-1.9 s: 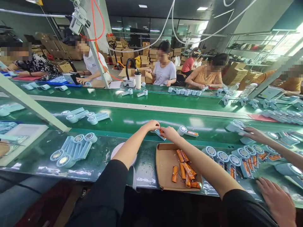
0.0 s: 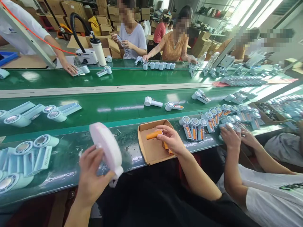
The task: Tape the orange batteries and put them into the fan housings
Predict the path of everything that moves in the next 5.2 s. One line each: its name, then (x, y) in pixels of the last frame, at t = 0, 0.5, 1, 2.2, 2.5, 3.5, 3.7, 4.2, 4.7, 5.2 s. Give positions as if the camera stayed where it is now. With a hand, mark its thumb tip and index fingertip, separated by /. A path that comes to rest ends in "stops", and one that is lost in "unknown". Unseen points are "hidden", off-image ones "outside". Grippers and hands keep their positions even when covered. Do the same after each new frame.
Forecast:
white tape roll: (106, 148) (129, 147) (126, 143) (122, 146) (122, 146) (122, 146) (122, 146) (116, 132) (124, 136) (130, 139)
light blue fan housing: (24, 154) (24, 154) (24, 154) (72, 127) (135, 106) (138, 101) (153, 101) stops
orange battery: (154, 135) (145, 134) (145, 137) (171, 123) (156, 93) (142, 103) (158, 101) stops
left hand: (117, 163)/(114, 150) (125, 160)/(131, 150) (128, 158)/(133, 146) (73, 131)/(77, 130) (127, 112)/(131, 113) (139, 106)/(138, 103) (124, 145)/(128, 133) (117, 147)/(113, 135) (130, 148)/(124, 136) (125, 154)/(131, 142)
right hand: (157, 136)/(157, 129) (153, 142)/(152, 137) (150, 135)/(149, 130) (180, 132)/(184, 123) (156, 107)/(159, 100) (144, 109)/(143, 107) (163, 128)/(169, 134) (132, 186)/(135, 187) (160, 130)/(159, 129) (158, 129)/(158, 119)

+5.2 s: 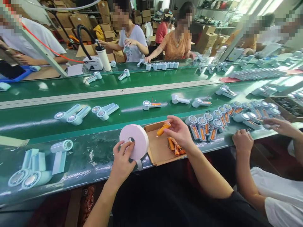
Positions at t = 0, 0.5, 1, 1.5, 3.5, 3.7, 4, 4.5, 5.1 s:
white tape roll: (134, 141) (137, 143) (135, 138) (121, 146) (122, 147) (122, 147) (122, 147) (122, 147) (120, 141)
light blue fan housing: (107, 112) (107, 112) (107, 112) (107, 112) (133, 113) (135, 113) (137, 112) (141, 109) (144, 113)
orange battery: (163, 129) (160, 127) (155, 137) (198, 108) (136, 112) (137, 113) (139, 111) (142, 111) (148, 111)
left hand: (130, 156)/(135, 144) (130, 158)/(139, 146) (125, 150)/(139, 143) (121, 156)/(124, 145) (137, 109)/(135, 108) unknown
right hand: (161, 130)/(160, 120) (161, 135)/(166, 137) (153, 142)/(150, 131) (194, 109)/(201, 104) (136, 116)/(136, 114) (138, 115)/(138, 115) (142, 113)/(140, 114) unknown

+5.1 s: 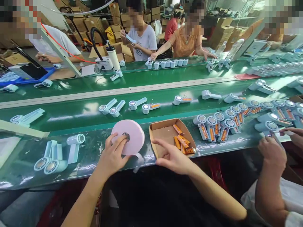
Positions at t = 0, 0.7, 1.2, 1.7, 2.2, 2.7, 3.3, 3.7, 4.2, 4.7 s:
white tape roll: (127, 137) (134, 140) (141, 145) (146, 148) (121, 138) (121, 138) (121, 138) (121, 138) (129, 137) (131, 136)
light blue fan housing: (137, 103) (137, 103) (137, 103) (137, 103) (137, 103) (144, 106) (143, 108) (159, 104) stops
orange battery: hidden (173, 127) (156, 138) (162, 132) (177, 105) (160, 98) (147, 109) (163, 102) stops
left hand: (126, 151)/(129, 141) (131, 153)/(133, 144) (133, 155)/(143, 149) (138, 158)/(149, 151) (143, 115)/(143, 111) (142, 115)/(143, 115) (149, 111)/(147, 109) (137, 124)/(137, 119) (128, 150)/(127, 139) (134, 149)/(133, 138)
right hand: (156, 160)/(152, 146) (173, 126)/(172, 123) (159, 142)/(162, 138) (166, 130)/(169, 119) (176, 113)/(182, 105) (159, 108)/(163, 99) (148, 116)/(146, 113) (167, 120)/(169, 123) (145, 165)/(143, 156) (178, 139)/(175, 134)

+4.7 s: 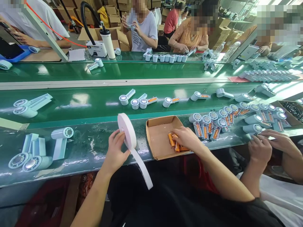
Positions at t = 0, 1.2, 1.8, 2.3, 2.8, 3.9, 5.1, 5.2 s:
white tape roll: (126, 132) (137, 133) (140, 135) (114, 136) (108, 138) stops
light blue fan housing: (138, 102) (138, 102) (138, 102) (138, 102) (148, 103) (150, 111) (155, 111) (156, 111)
orange battery: (176, 137) hidden (165, 133) (214, 97) (180, 89) (169, 95) (162, 105) (167, 106)
left hand: (128, 145)/(128, 135) (127, 146)/(140, 136) (128, 143)/(143, 140) (119, 143)/(126, 131) (148, 111)/(146, 107) (148, 114)/(146, 112) (155, 109)/(153, 106) (155, 109)/(153, 105)
right hand: (174, 136)/(171, 132) (164, 127)/(162, 121) (156, 138)/(152, 130) (208, 102)/(213, 94) (185, 115)/(188, 105) (155, 107)/(155, 102) (158, 113)/(154, 110) (160, 112)/(157, 109)

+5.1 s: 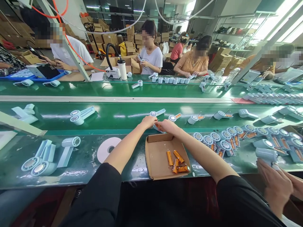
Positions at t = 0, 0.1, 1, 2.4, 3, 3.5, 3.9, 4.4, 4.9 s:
white tape roll: (110, 151) (110, 151) (110, 151) (126, 144) (144, 156) (142, 157) (149, 169) (120, 145) (120, 145)
light blue fan housing: (157, 127) (158, 127) (153, 123) (149, 117) stops
light blue fan housing: (157, 113) (157, 113) (157, 113) (157, 113) (157, 113) (157, 113) (157, 113) (157, 113) (180, 110)
orange battery: (159, 125) (162, 125) (145, 117) stops
orange battery: hidden hidden hidden (170, 157) (168, 147) (161, 153) (176, 142) (202, 147) (213, 149)
left hand: (157, 125)/(155, 122) (158, 125)/(156, 122) (152, 122)/(150, 121) (129, 159)/(126, 147) (134, 168)/(144, 160) (127, 163)/(141, 161) (138, 178)/(148, 171) (147, 140)/(149, 135) (172, 119)/(173, 116)
right hand: (160, 129)/(157, 126) (162, 128)/(159, 125) (165, 125)/(163, 125) (165, 155)/(165, 149) (171, 150)/(172, 145) (158, 158)/(157, 144) (180, 138)/(180, 133) (199, 152)/(204, 153) (211, 154)/(216, 147)

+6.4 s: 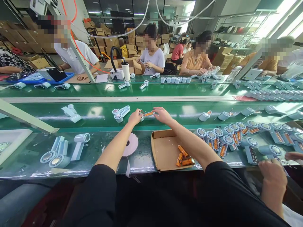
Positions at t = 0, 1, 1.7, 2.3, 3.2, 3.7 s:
white tape roll: (129, 144) (145, 139) (132, 142) (135, 147) (141, 145) (123, 151)
light blue fan housing: (145, 115) (152, 115) stops
orange battery: hidden (171, 143) (148, 122) (150, 114) (159, 140) (198, 119)
left hand: (144, 115)/(142, 113) (144, 155)/(144, 142) (134, 156)/(131, 145) (134, 163)/(135, 150) (135, 159)/(145, 150) (127, 150)/(127, 141)
right hand: (153, 115)/(150, 114) (175, 142)/(172, 138) (155, 127)/(152, 126) (151, 116)/(150, 114) (157, 144)/(161, 136) (196, 118)/(203, 111)

